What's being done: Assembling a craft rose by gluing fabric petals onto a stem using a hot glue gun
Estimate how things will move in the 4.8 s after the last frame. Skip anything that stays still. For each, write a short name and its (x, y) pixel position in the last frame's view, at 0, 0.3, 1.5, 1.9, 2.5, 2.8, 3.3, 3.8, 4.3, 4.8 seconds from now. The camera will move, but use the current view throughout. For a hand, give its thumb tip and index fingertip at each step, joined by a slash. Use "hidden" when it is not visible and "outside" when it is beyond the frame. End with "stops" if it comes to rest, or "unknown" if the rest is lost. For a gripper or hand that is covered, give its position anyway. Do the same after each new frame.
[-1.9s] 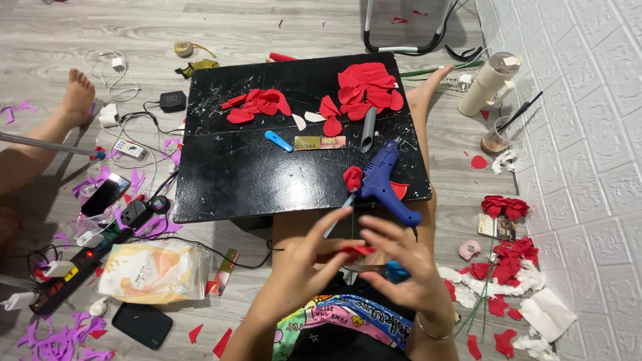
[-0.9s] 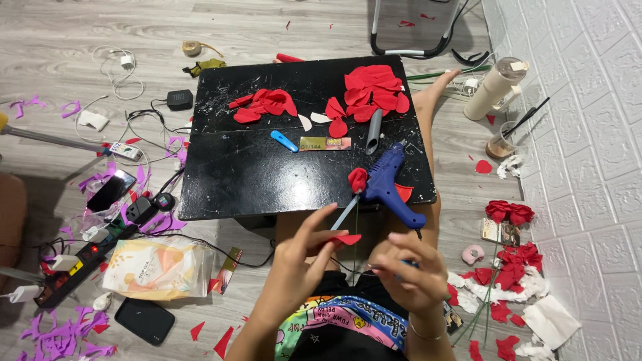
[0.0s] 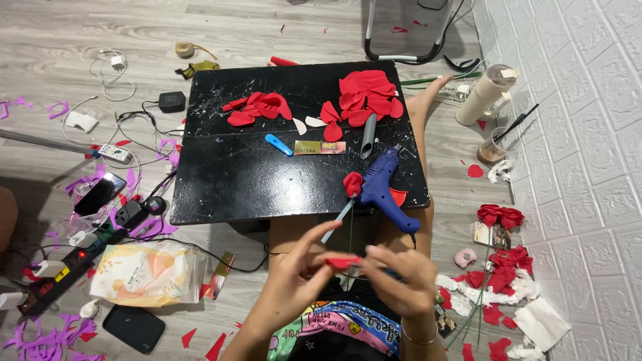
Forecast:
red fabric petal: (343, 262) (341, 270) (350, 267) (354, 276) (333, 236) (360, 259) (352, 243) (369, 272) (365, 271) (363, 283)
small blue-handled scissors: (389, 272) (381, 281) (389, 279) (390, 281) (408, 274) (389, 266) (420, 273) hidden hidden hidden
left hand: (333, 263)/(335, 220) (344, 267)/(340, 223) (348, 270)/(342, 220) (346, 275)/(355, 227) (336, 242)/(326, 197) (355, 254)/(353, 204) (354, 250)/(348, 207) (359, 272)/(352, 224) (356, 262)/(356, 224) (358, 274)/(353, 231)
right hand: (373, 269)/(368, 261) (357, 284)/(352, 254) (366, 273)/(355, 252) (364, 276)/(350, 260) (391, 271)/(401, 253) (365, 265)/(359, 236) (391, 283)/(405, 276) (369, 284)/(357, 255) (382, 277)/(387, 272) (374, 283)/(361, 267)

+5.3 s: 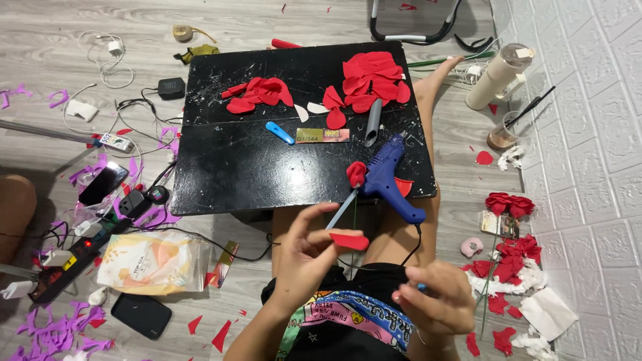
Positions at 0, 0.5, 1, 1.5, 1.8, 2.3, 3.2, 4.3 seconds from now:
red fabric petal: (349, 241) (369, 286) (359, 251) (373, 274) (373, 265) (369, 289) (353, 280) (336, 232)
small blue-handled scissors: (416, 286) (406, 290) (396, 294) (396, 293) (397, 293) (397, 293) hidden (428, 280)
left hand: (349, 246)/(340, 210) (357, 278)/(354, 220) (348, 256)/(325, 199) (355, 270)/(336, 210) (352, 261)/(331, 208) (360, 282)/(341, 228) (355, 278)/(347, 215) (340, 241)/(330, 194)
right hand: (390, 293)/(403, 283) (374, 281)/(362, 266) (383, 293)/(394, 271) (370, 276)/(364, 263) (382, 274)/(387, 279) (377, 293)/(372, 264) (368, 280)/(353, 265) (392, 279)/(394, 266)

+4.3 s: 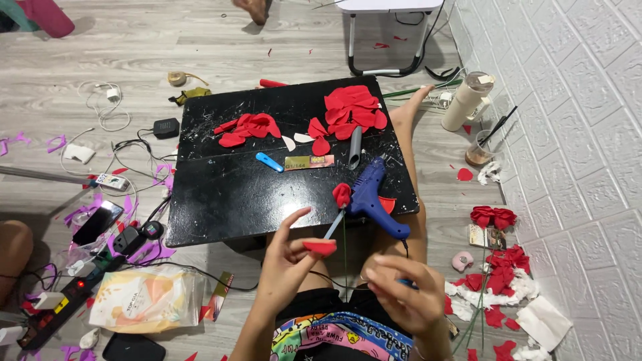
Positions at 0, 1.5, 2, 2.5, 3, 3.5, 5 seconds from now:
red fabric petal: (320, 247) (344, 283) (332, 257) (349, 283) (349, 283) (327, 252) (350, 280)
small blue-handled scissors: (403, 282) hidden (391, 282) (382, 282) (374, 282) (384, 280) (374, 286)
left hand: (324, 254)/(313, 212) (335, 277)/(329, 232) (325, 261)/(306, 215) (336, 280)/(327, 228) (336, 279)/(323, 224) (321, 258)/(295, 213) (340, 279)/(327, 231)
right hand: (371, 285)/(372, 272) (352, 282)/(338, 268) (364, 289)/(368, 274) (353, 280)/(339, 267) (350, 283)/(343, 274) (371, 286)/(379, 260) (354, 283)/(341, 265)

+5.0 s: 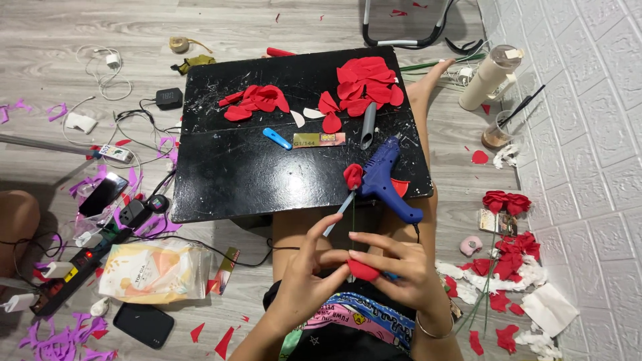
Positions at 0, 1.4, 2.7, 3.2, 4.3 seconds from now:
red fabric petal: (363, 269) (348, 251) (350, 255) (355, 267) (355, 276)
left hand: (351, 266)/(340, 215) (340, 254)/(328, 213) (342, 255)/(327, 211) (349, 258)/(335, 217) (352, 268)/(338, 227)
right hand: (366, 272)/(353, 252) (367, 276)/(370, 249) (355, 275)/(352, 240) (365, 264)/(356, 255) (368, 275)/(356, 264)

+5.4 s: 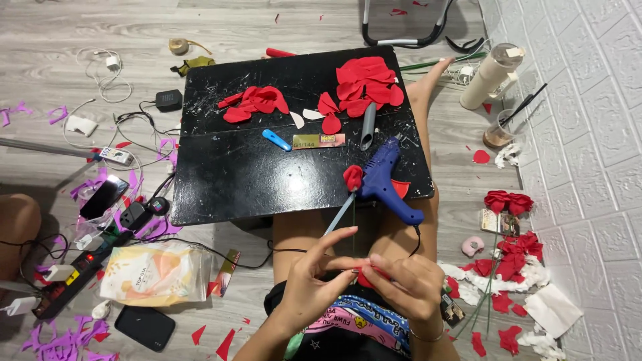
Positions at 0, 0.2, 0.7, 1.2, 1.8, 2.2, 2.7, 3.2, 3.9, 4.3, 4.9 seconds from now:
red fabric petal: (369, 275) (365, 262) (359, 282) (367, 269) (358, 287) (359, 285) (348, 266) (358, 285) (320, 244) (268, 268) (328, 293)
small blue-handled scissors: hidden hidden hidden hidden hidden hidden (399, 298) (415, 285) (435, 267) (361, 218) (306, 181)
left hand: (356, 272)/(355, 230) (350, 262)/(346, 221) (347, 278)/(330, 226) (347, 267)/(333, 218) (353, 281)/(335, 230) (353, 279)/(338, 227) (342, 267)/(311, 216) (346, 280)/(333, 225) (311, 248)/(293, 211) (258, 255)/(242, 223) (332, 282)/(345, 254)
right hand: (366, 273)/(364, 267) (384, 277)/(386, 273) (357, 284)/(346, 260) (362, 268)/(358, 261) (371, 290)/(356, 271) (372, 278)/(365, 273) (379, 304)/(389, 266) (361, 290)/(348, 270) (415, 254)/(419, 242) (289, 200)/(278, 187) (344, 299)/(332, 277)

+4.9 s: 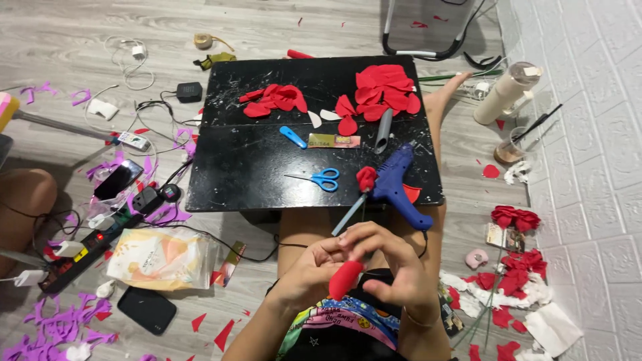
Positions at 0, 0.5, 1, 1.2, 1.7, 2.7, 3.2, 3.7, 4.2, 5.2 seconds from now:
red fabric petal: (344, 279) (415, 254) (400, 252) (399, 254) (404, 257) (396, 266) (399, 258) (397, 249) (387, 249) (383, 241)
left hand: (347, 270)/(360, 246) (378, 268)/(387, 241) (388, 269)/(387, 258) (388, 270)/(385, 259) (394, 272)/(390, 258) (381, 270)/(375, 265) (383, 261)/(382, 252) (381, 257)/(378, 250) (376, 258)/(372, 250) (373, 249)/(369, 239)
right hand: (364, 282)/(352, 261) (417, 271)/(417, 264) (404, 270)/(407, 258) (402, 268)/(405, 257) (404, 268)/(411, 262) (402, 282)/(409, 268) (398, 259)/(402, 254) (395, 253)/(402, 254) (389, 255)/(397, 254) (388, 248)/(396, 239)

